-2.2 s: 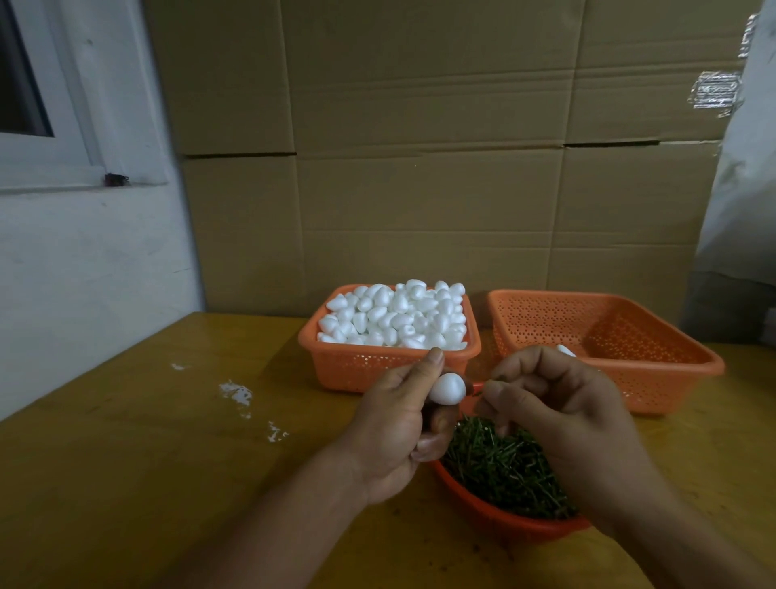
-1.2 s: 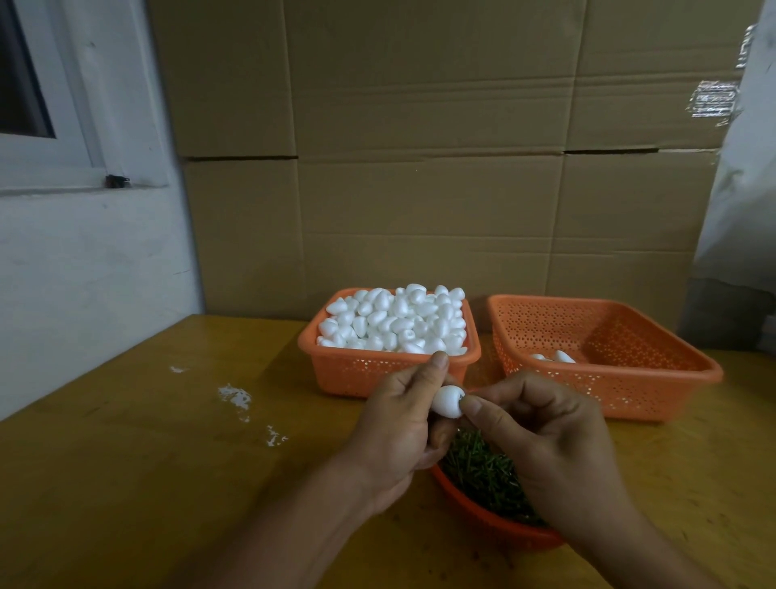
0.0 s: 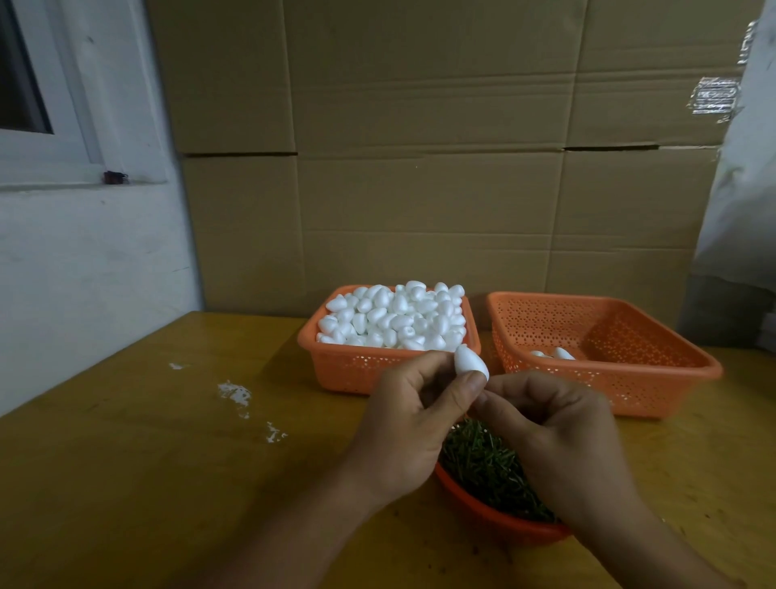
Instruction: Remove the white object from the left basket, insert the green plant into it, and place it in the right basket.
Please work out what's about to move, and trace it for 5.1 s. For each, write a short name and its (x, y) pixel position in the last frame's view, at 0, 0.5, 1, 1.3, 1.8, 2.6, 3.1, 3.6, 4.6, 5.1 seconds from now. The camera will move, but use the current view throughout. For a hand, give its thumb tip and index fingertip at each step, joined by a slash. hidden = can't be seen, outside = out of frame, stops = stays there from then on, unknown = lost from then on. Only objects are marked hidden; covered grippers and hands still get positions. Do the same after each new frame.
white foam egg: (470, 363) (469, 367) (498, 342) (552, 319) (554, 343) hidden hidden hidden hidden hidden
left hand: (477, 375)/(488, 391) (484, 376)/(489, 395) (492, 389)/(500, 373) (492, 404)/(499, 400) (496, 412)/(502, 413) (503, 426)/(483, 436) (408, 336)/(411, 331) (382, 341)/(374, 329) (422, 327)/(422, 312) (459, 368)/(470, 348)
right hand: (472, 397)/(468, 396) (475, 396)/(466, 394) (501, 365)/(495, 364) (558, 333)/(558, 335) (545, 343)/(591, 352) (580, 342)/(563, 341) (526, 403)/(511, 399) (522, 411)/(511, 410) stops

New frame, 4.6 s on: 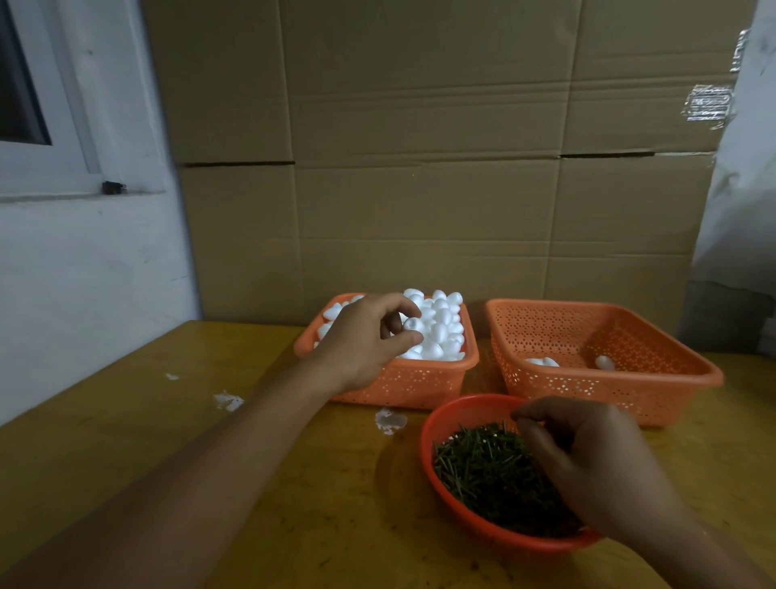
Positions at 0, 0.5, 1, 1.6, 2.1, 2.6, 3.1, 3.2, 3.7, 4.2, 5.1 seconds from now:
white foam egg: hidden (459, 376) (464, 403) (454, 389) (449, 391) (446, 393) (452, 403) (454, 405) (458, 410) (465, 392) (466, 393)
short green plant stem: hidden hidden hidden hidden hidden (482, 402) (471, 405) (472, 408) (470, 416) hidden hidden
left hand: (419, 336)/(419, 321) (456, 378)/(467, 357) (481, 419)/(489, 395) (451, 380)/(472, 384) (445, 373)/(466, 373) (449, 360)/(457, 388) (461, 366)/(462, 410) (463, 371)/(462, 412) (467, 375)/(465, 413) (468, 397)/(486, 398) (471, 394)/(485, 399)
right hand: (520, 424)/(506, 424) (519, 426)/(504, 422) (485, 476)/(502, 467) (495, 464)/(505, 472) (504, 434)/(503, 431) (497, 428)/(488, 407) (487, 418)/(474, 410) (478, 422)/(471, 413) (467, 434)/(468, 434) (487, 418)/(482, 421) (490, 415)/(476, 414)

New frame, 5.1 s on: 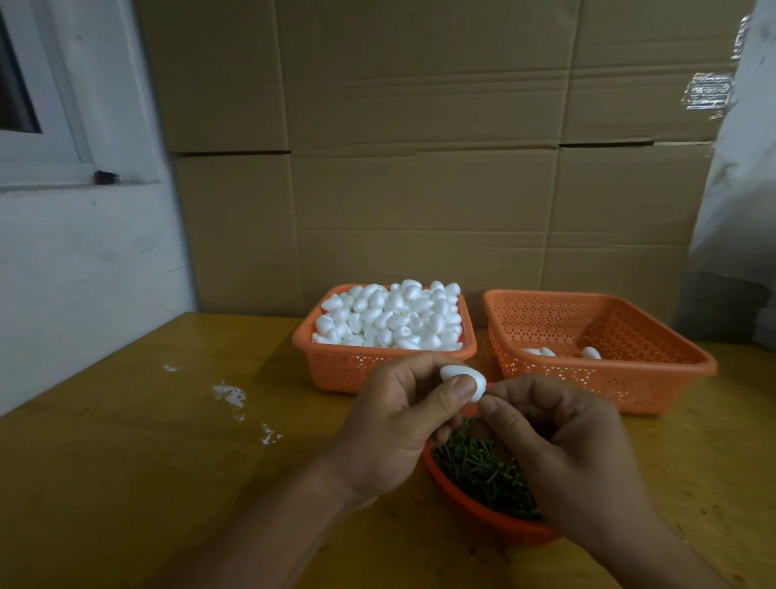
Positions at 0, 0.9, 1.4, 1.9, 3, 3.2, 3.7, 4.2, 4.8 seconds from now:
white foam egg: (464, 381) (547, 332) hidden hidden hidden hidden hidden hidden hidden
white foam egg: hidden hidden hidden hidden hidden hidden (439, 347) (467, 397) (468, 381)
left hand: (469, 382)/(483, 388) (485, 418)/(492, 411) (481, 414)/(485, 408) (456, 387)/(437, 404) (427, 349)/(412, 340) (426, 331)/(416, 325) (443, 360)/(451, 337) (468, 387)/(469, 367) (479, 385)/(479, 377)
right hand: (489, 403)/(474, 402) (560, 331)/(563, 355) (570, 344)/(581, 357) (518, 368)/(532, 392) (508, 415)/(513, 433) (507, 413)/(510, 428) (504, 413)/(509, 429) (490, 460)/(511, 461) (485, 460)/(496, 460)

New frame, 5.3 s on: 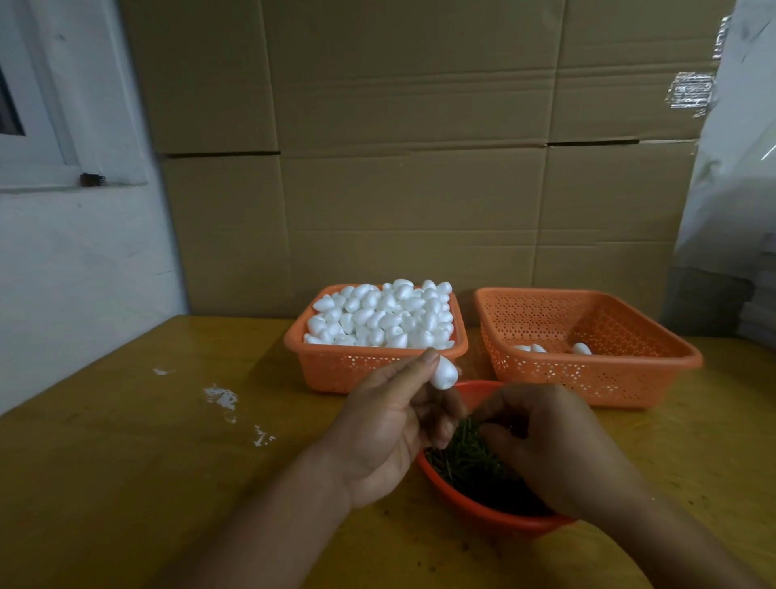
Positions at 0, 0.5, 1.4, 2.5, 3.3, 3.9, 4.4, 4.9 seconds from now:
white foam egg: (443, 372) (435, 370) (443, 381) (458, 381) (454, 381) (452, 375) (501, 325) (539, 335)
left hand: (441, 356)/(460, 378) (432, 347)/(451, 377) (445, 353)/(463, 386) (471, 373)/(474, 390) (472, 372)/(469, 397) (468, 370)/(470, 389) (481, 397)/(479, 396) (494, 421)/(459, 435)
right hand: (486, 430)/(476, 430) (496, 400)/(466, 386) (469, 402)/(470, 396) (462, 406)/(463, 428) (455, 413)/(457, 432) (459, 407)/(457, 411) (509, 341)/(510, 351) (529, 330)/(564, 347)

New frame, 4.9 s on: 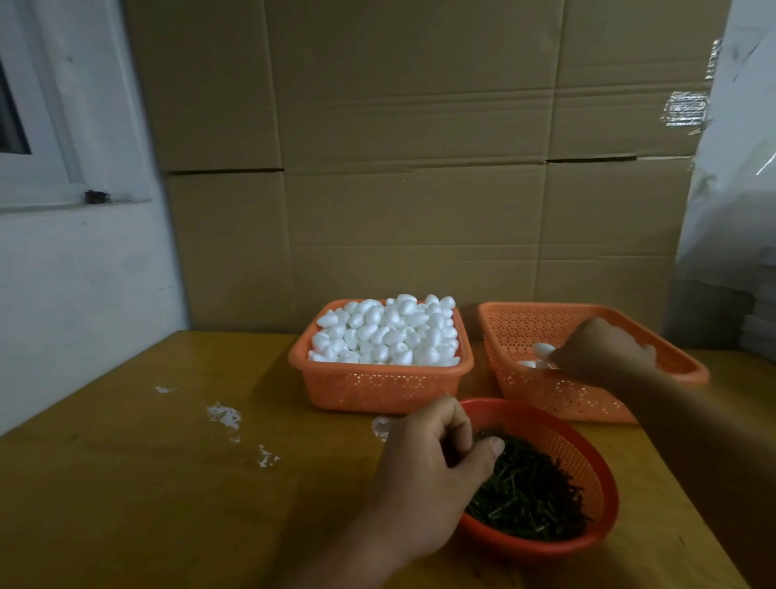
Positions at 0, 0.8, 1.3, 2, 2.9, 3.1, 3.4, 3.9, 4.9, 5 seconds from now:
white foam egg: hidden hidden hidden hidden (473, 406) (481, 407) (484, 417) (479, 409) (451, 404) (451, 406)
left hand: (505, 443)/(470, 457) (447, 404)/(450, 400) (414, 352)/(395, 345) (409, 345)/(402, 339) (476, 429)/(490, 393) (492, 424)/(494, 396) (501, 425)/(497, 412) (481, 399)/(486, 405) (442, 363)/(462, 419) (446, 363)/(462, 420)
right hand: (534, 345)/(570, 363) (531, 394)/(521, 398) (527, 413)/(516, 418) (522, 418)/(514, 416) (501, 457)/(502, 461) (484, 493)/(504, 480) (487, 487)/(494, 476) (492, 471)/(501, 472) (504, 424)/(499, 421) (498, 426)/(494, 422)

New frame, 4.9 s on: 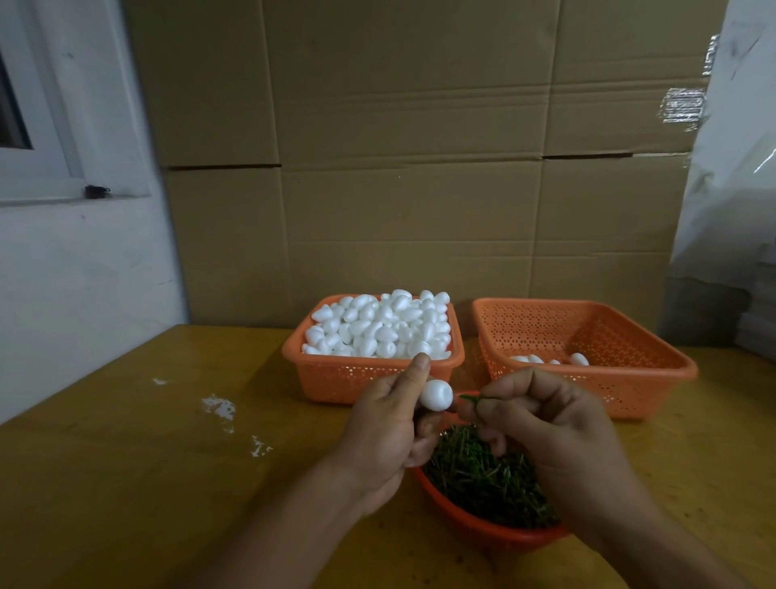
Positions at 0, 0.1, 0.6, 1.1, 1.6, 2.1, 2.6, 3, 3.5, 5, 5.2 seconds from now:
white foam egg: (435, 395) (435, 397) (438, 404) (445, 403) (461, 384) (462, 379) (460, 374) (471, 367) (542, 323) hidden hidden
short green plant stem: (473, 398) (466, 399) (455, 409) (460, 411) hidden hidden hidden hidden hidden hidden hidden
left hand: (428, 355)/(446, 409) (431, 355)/(446, 410) (437, 362)/(450, 415) (447, 364)/(458, 413) (473, 386)/(477, 400) (475, 381)/(477, 398) (478, 382)/(478, 398) (476, 378)/(490, 372) (471, 400)/(477, 410) (425, 379)/(424, 385) (387, 333)/(387, 334)
right hand: (484, 414)/(481, 411) (479, 415)/(476, 412) (455, 421)/(456, 418) (458, 425)/(457, 421) (462, 417)/(458, 429) (461, 411)/(457, 409) (468, 413)/(456, 414) (471, 399)/(468, 405) (549, 336)/(550, 355) (500, 392)/(492, 380) (474, 410)/(471, 384)

